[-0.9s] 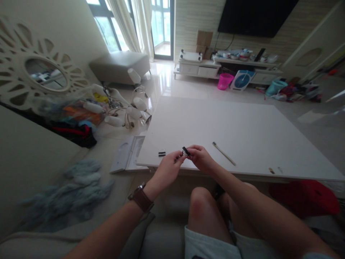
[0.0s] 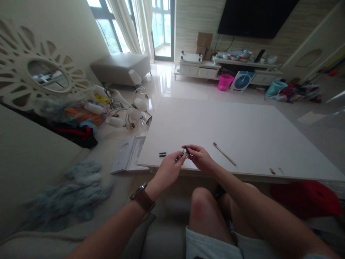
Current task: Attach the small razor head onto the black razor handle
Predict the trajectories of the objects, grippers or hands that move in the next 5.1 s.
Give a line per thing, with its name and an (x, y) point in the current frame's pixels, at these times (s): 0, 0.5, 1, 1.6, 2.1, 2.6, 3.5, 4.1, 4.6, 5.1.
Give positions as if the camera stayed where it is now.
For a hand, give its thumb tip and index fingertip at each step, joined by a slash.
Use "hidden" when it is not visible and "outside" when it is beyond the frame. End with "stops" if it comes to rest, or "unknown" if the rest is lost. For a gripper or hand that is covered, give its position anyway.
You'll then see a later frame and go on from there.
right hand: (187, 150)/(184, 147) (187, 154)/(185, 152) (192, 152)/(191, 149) (187, 153)/(188, 148) (188, 155)/(190, 153) (188, 155)/(189, 154) (189, 151)/(190, 149) (186, 155)/(186, 151) (187, 154)/(188, 154) (188, 151)/(189, 149)

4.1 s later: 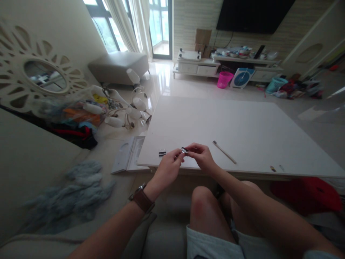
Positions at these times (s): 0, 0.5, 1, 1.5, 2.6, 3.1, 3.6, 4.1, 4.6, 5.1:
right hand: (185, 154)/(186, 150) (187, 153)/(188, 153) (188, 149)/(188, 148) (188, 150)/(189, 152) (189, 151)/(188, 151) (189, 153)/(189, 152) (189, 154)/(190, 155) stops

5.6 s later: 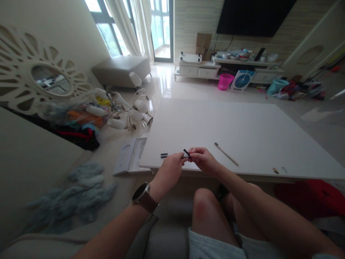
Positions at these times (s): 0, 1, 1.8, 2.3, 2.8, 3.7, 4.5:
right hand: (190, 156)/(190, 156) (189, 156)/(187, 152) (189, 157)/(188, 155) (190, 156)/(187, 149) (190, 164)/(188, 151) (190, 163)/(186, 150) (190, 155)/(192, 160)

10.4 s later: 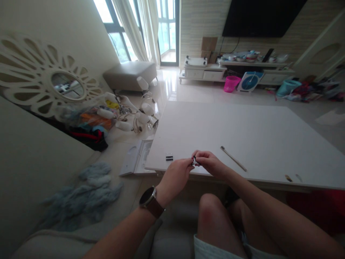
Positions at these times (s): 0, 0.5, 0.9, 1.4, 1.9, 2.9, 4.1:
left hand: (194, 166)/(199, 165) (194, 166)/(199, 165) (194, 167)/(199, 165) (194, 166)/(199, 164) (194, 167)/(199, 165) (189, 164)/(192, 163) (188, 163)/(190, 158)
right hand: (196, 160)/(197, 164) (195, 159)/(197, 165) (195, 160)/(197, 164) (196, 160)/(198, 164) (195, 160)/(198, 164) (196, 160)/(191, 152) (190, 161)/(188, 158)

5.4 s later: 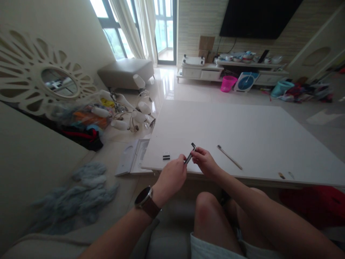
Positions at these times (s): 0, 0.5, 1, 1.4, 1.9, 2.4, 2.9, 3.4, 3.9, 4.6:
left hand: (186, 164)/(186, 163) (185, 163)/(186, 164) (185, 164)/(187, 165) (185, 165)/(186, 165) (186, 165)/(186, 165) (186, 167)/(186, 164) (186, 165)/(186, 162) (185, 164)/(187, 155) (187, 166)/(188, 158) (189, 171)/(190, 161)
right hand: (191, 153)/(193, 155) (189, 157)/(185, 152) (191, 155)/(186, 153) (189, 158)/(186, 155) (189, 155)/(185, 154) (189, 158)/(186, 155) (188, 158)/(184, 158) (194, 150)/(189, 152) stops

